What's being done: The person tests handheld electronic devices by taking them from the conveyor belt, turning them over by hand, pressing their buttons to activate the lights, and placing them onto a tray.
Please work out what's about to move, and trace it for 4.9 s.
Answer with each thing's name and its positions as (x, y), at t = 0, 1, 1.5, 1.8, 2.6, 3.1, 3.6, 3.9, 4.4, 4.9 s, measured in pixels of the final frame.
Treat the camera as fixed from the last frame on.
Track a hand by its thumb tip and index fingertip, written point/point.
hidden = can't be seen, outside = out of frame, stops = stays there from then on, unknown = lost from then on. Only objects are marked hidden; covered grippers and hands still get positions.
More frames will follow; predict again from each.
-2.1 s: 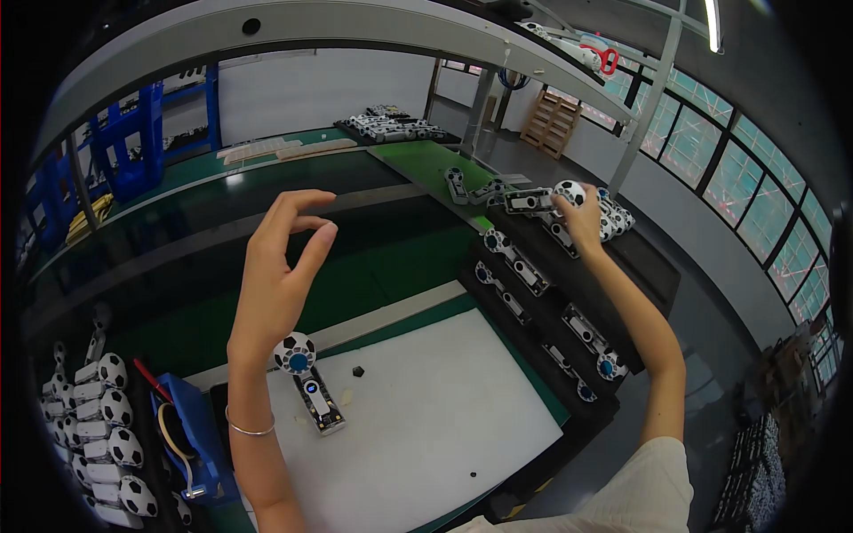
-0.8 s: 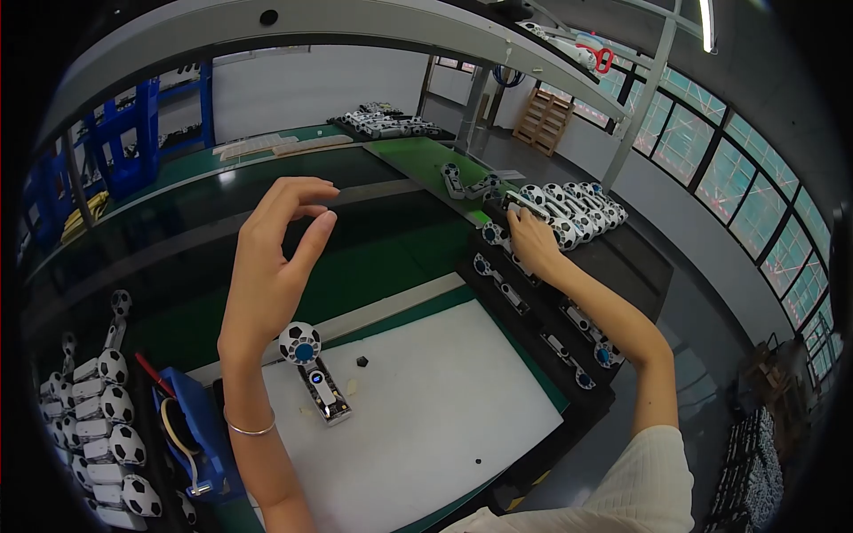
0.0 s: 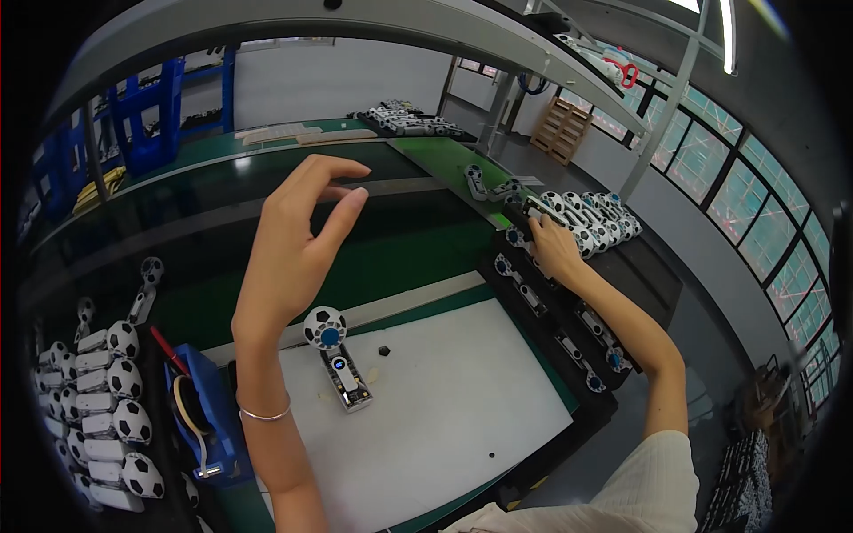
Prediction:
soccer-ball handheld device with blue cap: (144, 289) (144, 289) (144, 289) (144, 289) (144, 289) (144, 289) (144, 289) (144, 289) (277, 256) (311, 238)
left hand: (361, 194)/(359, 179) outside unknown
right hand: (535, 244)/(533, 225) (400, 316)/(387, 307) (342, 272)/(335, 264) (283, 189)/(277, 178) (631, 341)/(648, 276) (635, 312)/(642, 234) (635, 315)/(648, 248) (633, 339)/(653, 274) (408, 141)/(385, 125) (320, 220)/(301, 235)

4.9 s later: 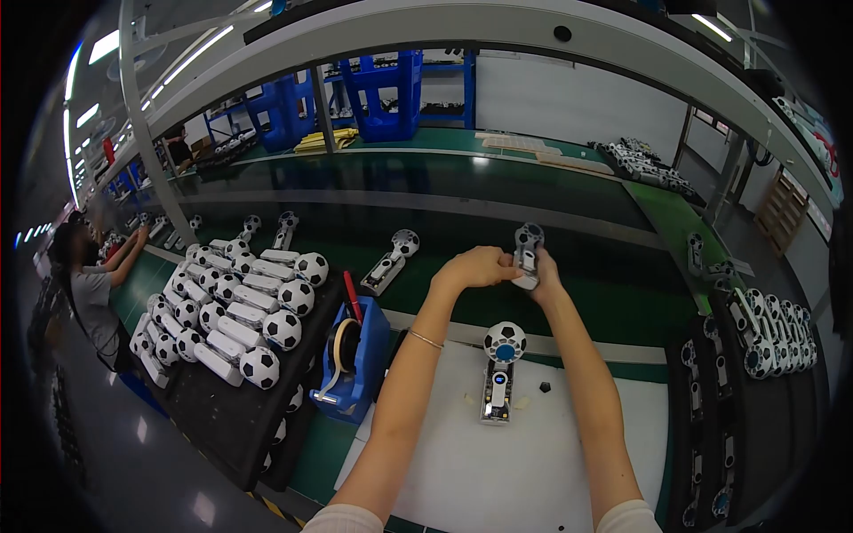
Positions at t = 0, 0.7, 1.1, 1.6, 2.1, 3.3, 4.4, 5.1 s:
soccer-ball handheld device with blue cap: (528, 256) (520, 240) (545, 228) (603, 224) (607, 227) (621, 210) (633, 322) (643, 468)
soccer-ball handheld device with gray cap: (391, 261) (419, 266) (437, 191) (514, 190) (549, 197) (602, 185) (637, 380) (593, 461)
left hand: (515, 270)/(489, 265) (425, 278)/(409, 270) (469, 190)/(477, 194) (482, 168)/(537, 173) (496, 170)/(556, 181) (552, 200)/(546, 162) (609, 404)/(620, 375) (592, 457)/(647, 427)
right hand: (541, 242)/(519, 249) (553, 205)/(518, 222) (593, 190)/(533, 191) (666, 189)/(580, 165) (660, 184)/(580, 171) (620, 226)/(623, 182) (635, 325)/(619, 328) (649, 473)/(656, 440)

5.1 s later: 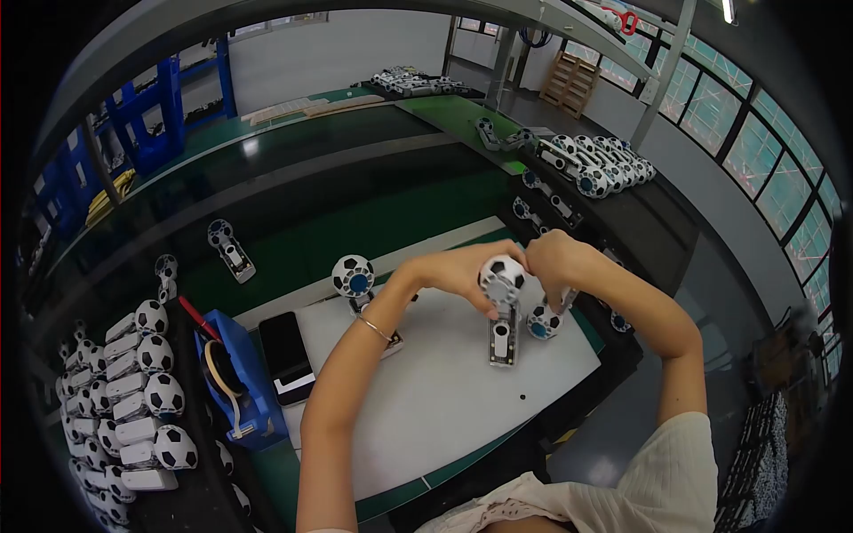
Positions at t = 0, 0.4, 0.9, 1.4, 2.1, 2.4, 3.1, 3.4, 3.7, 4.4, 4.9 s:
soccer-ball handheld device with blue cap: (548, 304) (500, 286) (502, 278) (683, 163) (684, 202) (687, 204) (690, 199) stops
soccer-ball handheld device with gray cap: (503, 310) (474, 313) (497, 305) (673, 159) (678, 201) (681, 204) (684, 201) stops
soccer-ball handheld device with blue cap: (231, 251) (231, 251) (231, 251) (231, 251) (231, 251) (231, 251) (231, 251) (231, 251) (316, 198) (327, 96) (369, 60)
soccer-ball handheld device with blue cap: (165, 278) (165, 278) (165, 278) (165, 278) (165, 278) (165, 278) (165, 278) (165, 278) (254, 242) (251, 134) (286, 108)
left hand: (497, 318)/(526, 269) (446, 307)/(468, 278) (453, 303)/(464, 259) (496, 338)/(514, 284) (481, 340)/(505, 299) (480, 344)/(509, 297) (464, 344)/(481, 289) (416, 233)/(415, 203) (272, 255)/(254, 255) (229, 136)/(266, 121) (241, 120)/(297, 93)
right hand: (556, 307)/(541, 281) (492, 295)/(485, 258) (477, 313)/(486, 286) (658, 169)/(651, 157) (673, 206)/(678, 198) (677, 216)/(681, 203) (526, 138)/(518, 124) (388, 205)/(384, 188) (335, 225)/(350, 208) (365, 112)/(320, 124) (424, 88)/(355, 89)

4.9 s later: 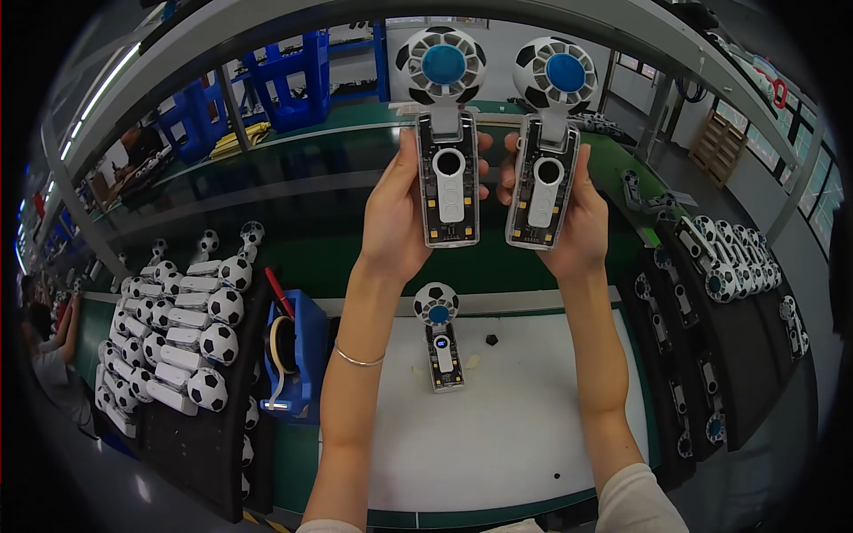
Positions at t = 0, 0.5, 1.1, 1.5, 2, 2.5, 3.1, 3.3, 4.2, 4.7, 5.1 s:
soccer-ball handheld device with blue cap: (548, 144) (550, 148) (529, 145) (537, 149) (554, 169) (558, 208) (604, 314) (607, 335) (577, 376) (572, 388) (747, 306)
soccer-ball handheld device with blue cap: (445, 139) (467, 146) (463, 143) (473, 144) (478, 184) (511, 226) (567, 401) (560, 400) (543, 376) (541, 365) (736, 301)
left hand: (395, 135)/(458, 121) (412, 136)/(484, 137) (460, 147)/(456, 123) (486, 169)/(458, 125) (446, 163)/(505, 160) (508, 173)/(553, 219) (563, 420)/(581, 400) (553, 422)/(572, 410) (518, 365)/(551, 338) (525, 319)/(537, 285) (426, 214)/(424, 201)
right hand: (587, 149)/(519, 133) (589, 146)/(514, 143) (537, 158)/(535, 123) (530, 179)/(534, 128) (575, 162)/(530, 150) (581, 172)/(546, 181) (597, 315)/(595, 308) (599, 346)/(604, 326) (573, 374)/(566, 345) (533, 378)/(553, 353) (740, 322)/(750, 292)

